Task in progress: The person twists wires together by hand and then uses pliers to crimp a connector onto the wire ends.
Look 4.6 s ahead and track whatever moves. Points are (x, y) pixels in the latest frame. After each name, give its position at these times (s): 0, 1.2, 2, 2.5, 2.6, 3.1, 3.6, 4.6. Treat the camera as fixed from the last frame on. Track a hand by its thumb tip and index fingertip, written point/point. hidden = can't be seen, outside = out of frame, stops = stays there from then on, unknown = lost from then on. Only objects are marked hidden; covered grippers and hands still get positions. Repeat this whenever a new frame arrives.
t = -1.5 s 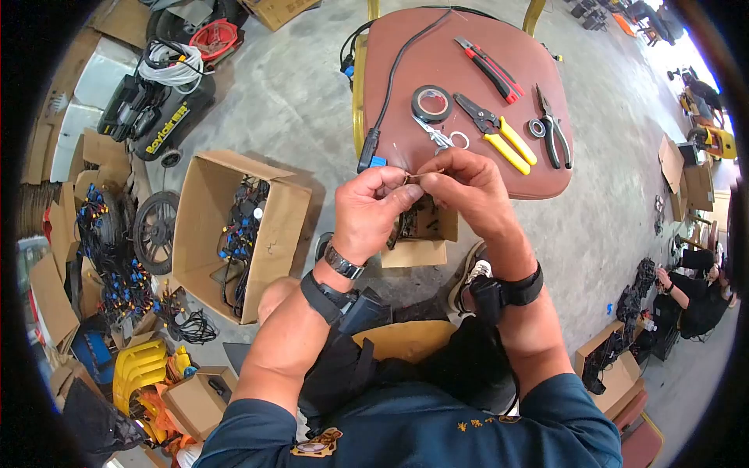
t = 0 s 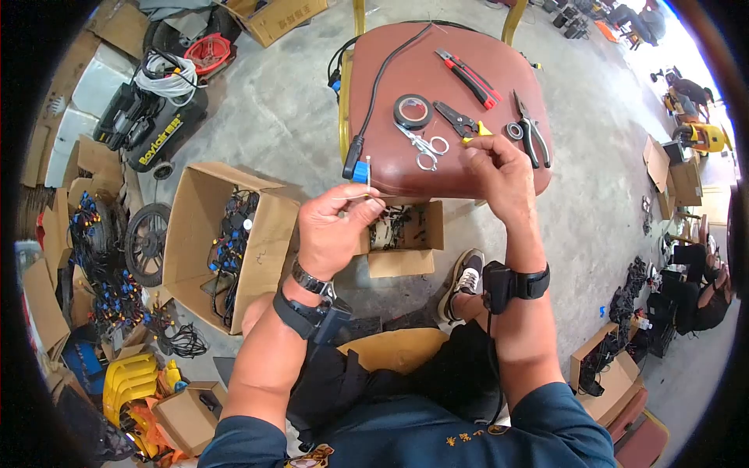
black cable with blue connector: (376, 88) (379, 87) (299, 193) (408, 196) (416, 195) (446, 217) (441, 225) (426, 213)
black cable with stripped wire ends: (365, 197) (346, 164) (278, 152) (381, 237) (390, 238) (367, 197) (361, 194) (356, 192)
left hand: (377, 205)/(375, 192) (350, 166)/(352, 165) (287, 148)/(287, 147) (396, 242)/(390, 237) (403, 246)/(398, 240) (375, 203)/(374, 194) (372, 199)/(373, 187) (368, 201)/(373, 187)
right hand: (471, 154)/(471, 150) (367, 179)/(375, 148) (359, 287)/(337, 239) (436, 156)/(412, 147) (444, 159)/(418, 155) (441, 176)/(429, 187) (426, 182)/(413, 187) (418, 182)/(407, 191)

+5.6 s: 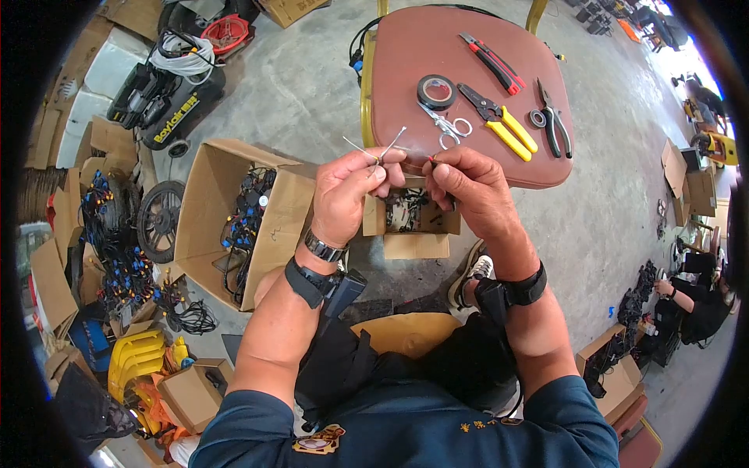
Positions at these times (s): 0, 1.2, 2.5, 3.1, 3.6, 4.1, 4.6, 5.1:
black cable with blue connector: (449, 199) (455, 206) (441, 182) (440, 176) (436, 178) (421, 173) (412, 175) (423, 191)
black cable with stripped wire ends: (377, 163) (375, 153) (399, 174) (400, 179) (404, 175) (378, 161) (377, 159) (381, 164)
left hand: (378, 170)/(400, 156) (384, 160)/(386, 146) (413, 180)/(413, 169) (417, 180)/(411, 167) (420, 180)/(415, 165) (393, 157)/(394, 158) (390, 158)/(393, 158) (397, 165)/(399, 163)
right hand: (439, 169)/(429, 172) (438, 169)/(441, 165) (433, 169)/(429, 168) (423, 177)/(423, 148) (417, 180)/(418, 147) (415, 189)/(409, 157) (414, 172)/(405, 165) (425, 169)/(412, 170)

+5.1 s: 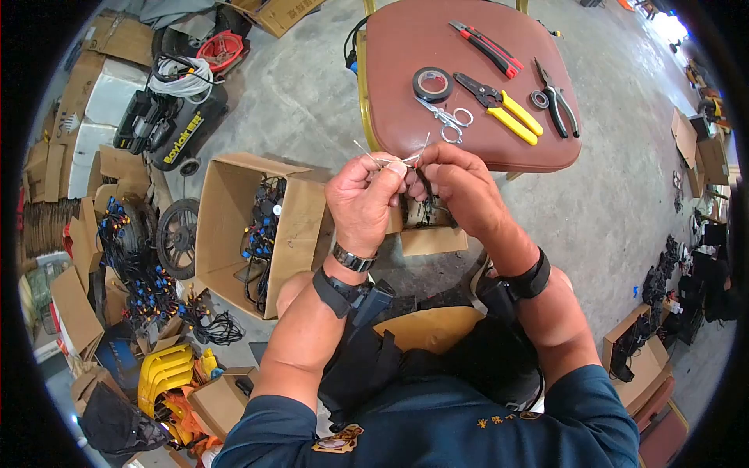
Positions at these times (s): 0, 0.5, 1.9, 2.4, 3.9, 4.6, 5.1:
black cable with blue connector: (426, 187) (425, 190) (428, 213) (427, 210) (446, 191) (444, 218) (443, 230)
black cable with stripped wire ends: (380, 165) (385, 168) (402, 183) (399, 181) (407, 179) (404, 192) (403, 199)
left hand: (396, 164)/(399, 162) (400, 166)/(406, 167) (414, 188)/(414, 191) (411, 187)/(414, 188) (420, 181)/(423, 179) (414, 201)/(415, 200) (412, 208)/(414, 207)
right hand: (426, 164)/(412, 167) (432, 154)/(413, 167) (427, 197)/(428, 199) (432, 193)/(430, 200) (430, 204)/(427, 190) (432, 198)/(422, 214) (427, 212)/(418, 226)

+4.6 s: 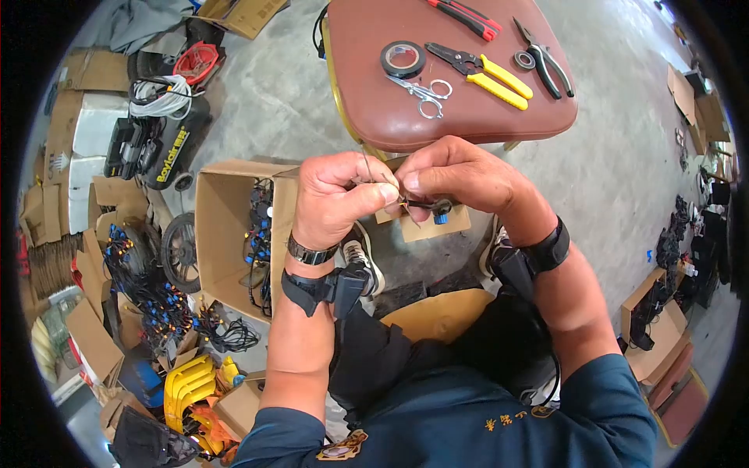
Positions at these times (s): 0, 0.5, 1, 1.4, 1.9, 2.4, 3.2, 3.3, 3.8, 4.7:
black cable with blue connector: (426, 205) (425, 219) (426, 219) (425, 194) (413, 173) (406, 188) (438, 203) (444, 207) (424, 185) (419, 186)
black cable with stripped wire ends: (377, 181) (375, 190) (376, 189) (372, 175) (376, 164) (373, 158) (377, 156) (380, 157) (383, 162) (387, 171)
left hand: (388, 190)/(390, 188) (387, 199)/(388, 197) (385, 204)/(392, 197) (385, 182)/(387, 181) (381, 161)/(384, 166) (384, 158)/(389, 163) (391, 160)/(385, 145) (394, 162)/(391, 144) (399, 164)/(400, 141) (401, 184)/(403, 170)
right hand: (408, 184)/(402, 202) (403, 201)/(397, 217) (405, 200)/(401, 210) (404, 176)/(403, 185) (422, 169)/(400, 146) (401, 173)/(398, 154) (414, 150)/(415, 148) (416, 148)/(415, 151) (415, 153)/(412, 162) (410, 159)/(411, 163)

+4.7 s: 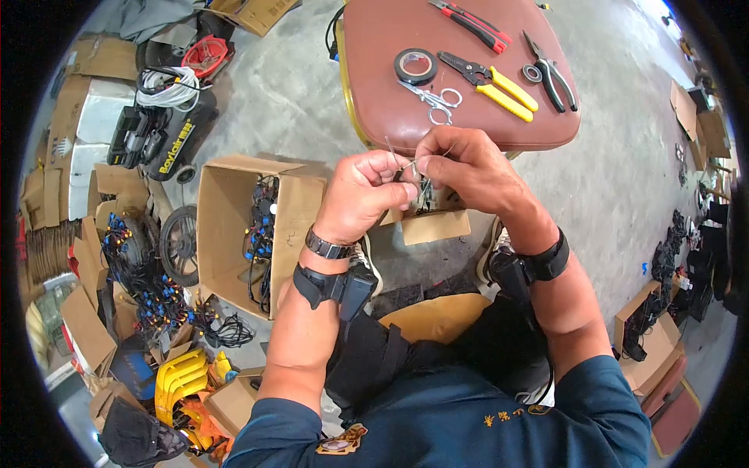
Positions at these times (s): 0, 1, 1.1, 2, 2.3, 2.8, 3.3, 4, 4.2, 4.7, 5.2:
black cable with blue connector: (428, 190) (459, 201) (459, 202) (446, 217) (445, 219) (444, 213) (423, 204) (424, 224) (421, 211) (424, 208) (447, 206)
black cable with stripped wire ends: (398, 174) (400, 175) (398, 174) (397, 168) (398, 167) (393, 164) (398, 194) (390, 200) (383, 195) (386, 189) (379, 191)
left hand: (411, 187)/(413, 174) (422, 185)/(411, 171) (419, 182)/(411, 171) (412, 173)/(399, 138) (413, 175)/(407, 149) (409, 166)/(406, 156) (407, 199)/(407, 202) (395, 206)/(397, 201) (388, 200)/(389, 196) (400, 191)/(406, 193) (405, 186)/(405, 183)
right hand: (421, 164)/(421, 168) (427, 171)/(425, 179) (427, 173)/(424, 180) (426, 161)/(424, 169) (427, 158)/(426, 171) (424, 160)/(422, 171) (426, 197)/(423, 191) (424, 208)/(408, 186) (423, 203)/(414, 188) (425, 198)/(418, 185) (428, 180)/(420, 180)

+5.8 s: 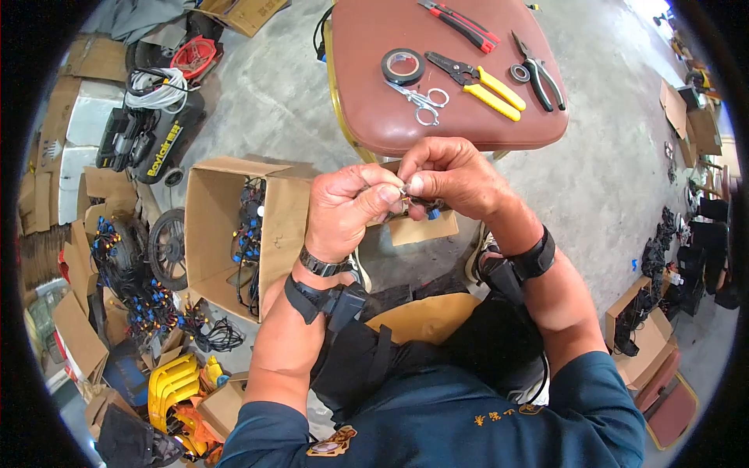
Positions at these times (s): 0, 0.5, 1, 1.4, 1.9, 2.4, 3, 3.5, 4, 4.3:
black cable with blue connector: (424, 204) (435, 230) (408, 215) (423, 226) (399, 194) (403, 183) (396, 207) (401, 182) (423, 216) (436, 225)
black cable with stripped wire ends: (389, 190) (385, 212) (381, 203) (385, 198) (386, 191) (377, 182) (369, 174) (360, 177) stops
left hand: (392, 189)/(399, 186) (407, 222)/(406, 222) (391, 210)/(393, 203) (388, 202)/(389, 182) (395, 201)/(399, 180) (391, 181)/(392, 167) (367, 168)/(363, 151) (379, 182)/(375, 160) (379, 185)/(378, 160) (385, 183)/(376, 147)
right hand: (410, 181)/(402, 180) (413, 227)/(413, 213) (410, 215)/(402, 213) (408, 214)/(399, 212) (408, 213)/(410, 210) (398, 192)/(403, 181) (394, 194)/(393, 176) (397, 189)/(396, 176) stops

